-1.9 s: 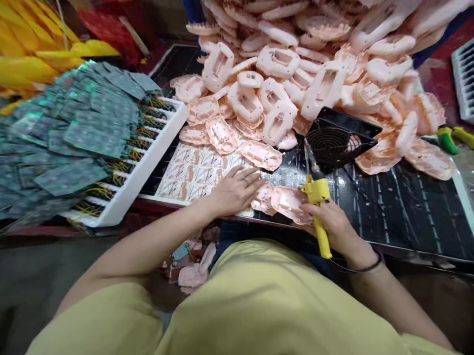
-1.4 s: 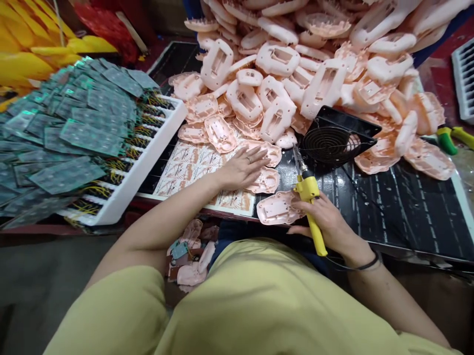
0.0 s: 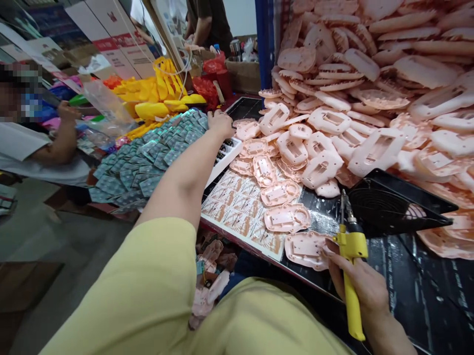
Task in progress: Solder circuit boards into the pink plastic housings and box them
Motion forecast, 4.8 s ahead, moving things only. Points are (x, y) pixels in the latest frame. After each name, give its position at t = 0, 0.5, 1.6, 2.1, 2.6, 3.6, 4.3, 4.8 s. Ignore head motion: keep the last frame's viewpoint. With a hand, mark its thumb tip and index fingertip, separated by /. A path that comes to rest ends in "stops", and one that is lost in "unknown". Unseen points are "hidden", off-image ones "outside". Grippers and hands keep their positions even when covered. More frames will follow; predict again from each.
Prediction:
yellow soldering gun: (351, 248) (347, 246) (419, 334) (374, 318) (393, 310) (390, 312) (392, 304) (364, 261)
green and brown circuit board with wires: hidden (232, 124) (278, 239) hidden hidden hidden hidden hidden
right hand: (330, 260)/(327, 249) (324, 264)/(323, 251) outside/(416, 324) (374, 342)/(390, 349) (383, 337)/(418, 328) (391, 332)/(415, 316) (401, 328)/(420, 336) (355, 283)/(363, 264)

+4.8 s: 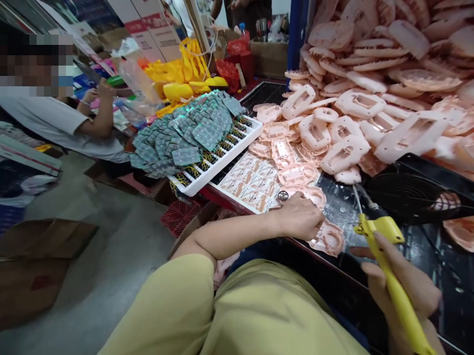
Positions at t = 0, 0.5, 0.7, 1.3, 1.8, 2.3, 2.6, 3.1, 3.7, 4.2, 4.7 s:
yellow soldering gun: (382, 237) (360, 226) (370, 222) (326, 188) (375, 174) (383, 171) (392, 176) (404, 193) (379, 188) (386, 203) (382, 247)
green and brown circuit board with wires: hidden hidden hidden (273, 137) (311, 183) (329, 189) (332, 197) (336, 205) (292, 194) hidden hidden
green and brown circuit board with wires: hidden hidden hidden (265, 138) (297, 187) (287, 176) (246, 165) (252, 159) stops
left hand: (316, 230)/(313, 231) (246, 117)/(238, 116) (250, 108)/(235, 115) (280, 97)/(271, 106) (334, 157)/(317, 161) (295, 145)/(285, 151) (270, 143)/(267, 143) (336, 189)/(343, 184) (337, 176)/(327, 178) (317, 202)/(316, 204) (318, 198)/(316, 201)
right hand: (369, 257)/(382, 237) (346, 237)/(347, 224) (348, 238)/(355, 221) (320, 204)/(313, 196) (335, 200)/(344, 191) (342, 190)/(348, 185) (347, 195)/(359, 189) (351, 210)/(362, 205) (346, 211)/(344, 200) (357, 227)/(356, 216) (376, 263)/(398, 250)

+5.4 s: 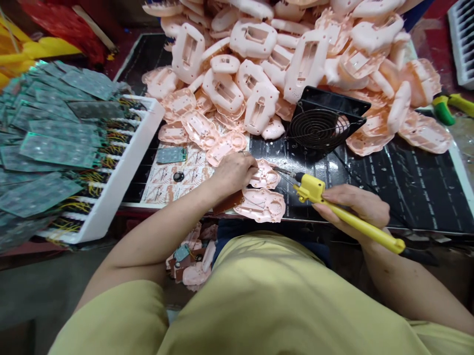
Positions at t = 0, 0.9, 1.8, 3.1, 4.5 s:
yellow soldering gun: (313, 189) (298, 197) (321, 190) (307, 185) (289, 179)
pink plastic housing: (227, 148) (227, 148) (227, 148) (264, 186) (253, 197)
pink plastic housing: (200, 129) (200, 129) (200, 129) (231, 163) (245, 164)
left hand: (255, 167)/(253, 171) (253, 178)/(251, 179) (254, 178)/(253, 168) (252, 183)/(248, 161) (186, 147)/(186, 145)
right hand: (316, 205)/(325, 201) (300, 214)/(306, 210) (319, 204)/(333, 186) (294, 211)/(287, 204) (272, 206)/(271, 194)

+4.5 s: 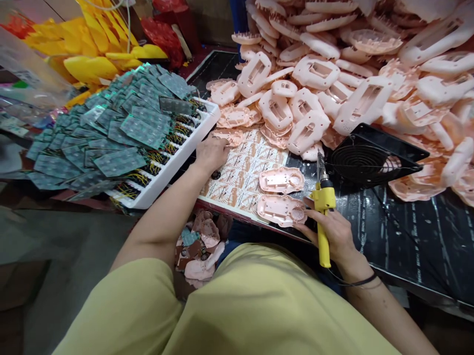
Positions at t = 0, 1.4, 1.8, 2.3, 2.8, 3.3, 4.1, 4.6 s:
yellow soldering gun: (324, 202) hidden (330, 232) (344, 235) (337, 240) (326, 240) (327, 240) (318, 216)
left hand: (228, 148)/(228, 146) (276, 202)/(273, 204) (276, 202)/(272, 205) (275, 201)/(272, 204) (275, 204)/(274, 204) (275, 207)/(271, 210) stops

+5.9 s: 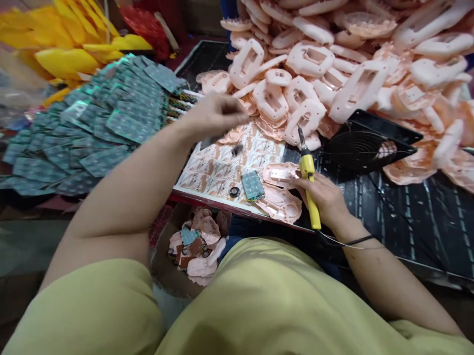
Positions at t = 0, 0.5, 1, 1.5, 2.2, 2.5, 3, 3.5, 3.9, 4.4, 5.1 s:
yellow soldering gun: (307, 171) (359, 195) (336, 204) (338, 201) (348, 193) (348, 194) (340, 194) (337, 189) (341, 192) (357, 187) (375, 209)
pink plastic housing: (282, 176) (293, 175) stops
green and brown circuit board with wires: (253, 185) (253, 185) (253, 185) (253, 185) (253, 185) (253, 185) (253, 185) (253, 185) (253, 185) (253, 185) (211, 218)
green and brown circuit board with wires: (212, 139) hidden hidden hidden hidden hidden hidden hidden hidden hidden (257, 165)
left hand: (248, 125)/(246, 127) (281, 175)/(281, 175) (288, 178)/(282, 178) (287, 177)/(281, 176) (286, 172)/(286, 173) (287, 173)/(285, 172) (285, 171)/(283, 174) (286, 171)/(283, 174) (285, 172)/(282, 175) (285, 172)/(282, 175) (265, 211)/(282, 183)
right hand: (301, 191)/(294, 183) (337, 221)/(340, 207) (336, 219)/(347, 212) (336, 217)/(345, 215) (344, 207)/(367, 187) (345, 208)/(362, 189) (342, 206)/(351, 198) (339, 204)/(346, 200) (344, 207)/(352, 204) (351, 204)/(361, 201) (369, 225)/(393, 212)

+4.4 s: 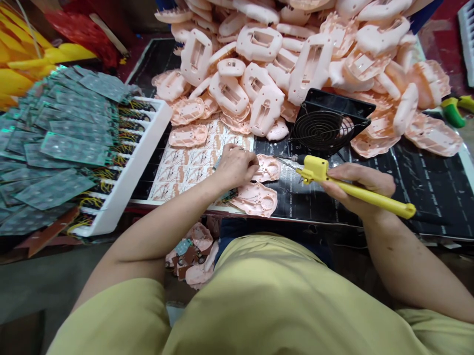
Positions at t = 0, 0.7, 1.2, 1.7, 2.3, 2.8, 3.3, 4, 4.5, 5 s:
yellow soldering gun: (316, 170) (336, 188) (315, 190) (310, 190) (306, 169) (296, 174) (298, 182) (300, 177) (301, 183) (311, 183)
pink plastic housing: (255, 198) (255, 200) (183, 255) hidden hidden hidden hidden hidden hidden hidden
pink plastic housing: (264, 168) (259, 168) (166, 243) hidden hidden hidden hidden hidden hidden hidden
pink plastic housing: (188, 136) (188, 136) (188, 136) (192, 138) (239, 204) (234, 208) (251, 167) (255, 171) stops
pink plastic housing: (187, 111) (187, 111) (187, 111) (197, 113) (254, 166) (275, 173) (281, 198) (274, 200) (270, 199) (260, 197)
green and brown circuit board with wires: (227, 194) (184, 233) (146, 268) hidden hidden hidden hidden hidden hidden hidden
green and brown circuit board with wires: hidden hidden hidden hidden hidden hidden hidden hidden (91, 149) (213, 199)
left hand: (254, 166)/(253, 170) (239, 210)/(252, 179) (160, 258)/(177, 238) (206, 131)/(193, 113) (256, 209)/(262, 196) (231, 215)/(241, 196) (259, 177)/(248, 166) (135, 137)/(143, 136) (95, 101)/(99, 109) (244, 186)/(242, 186)
right hand: (315, 187)/(322, 183) (334, 204)/(349, 188) (321, 201)/(326, 190) (317, 201)/(321, 191) (290, 195)/(281, 187) (289, 193)/(281, 186) (291, 210)/(287, 199) (288, 212)/(284, 194) (291, 211)/(285, 200) (288, 211)/(288, 202)

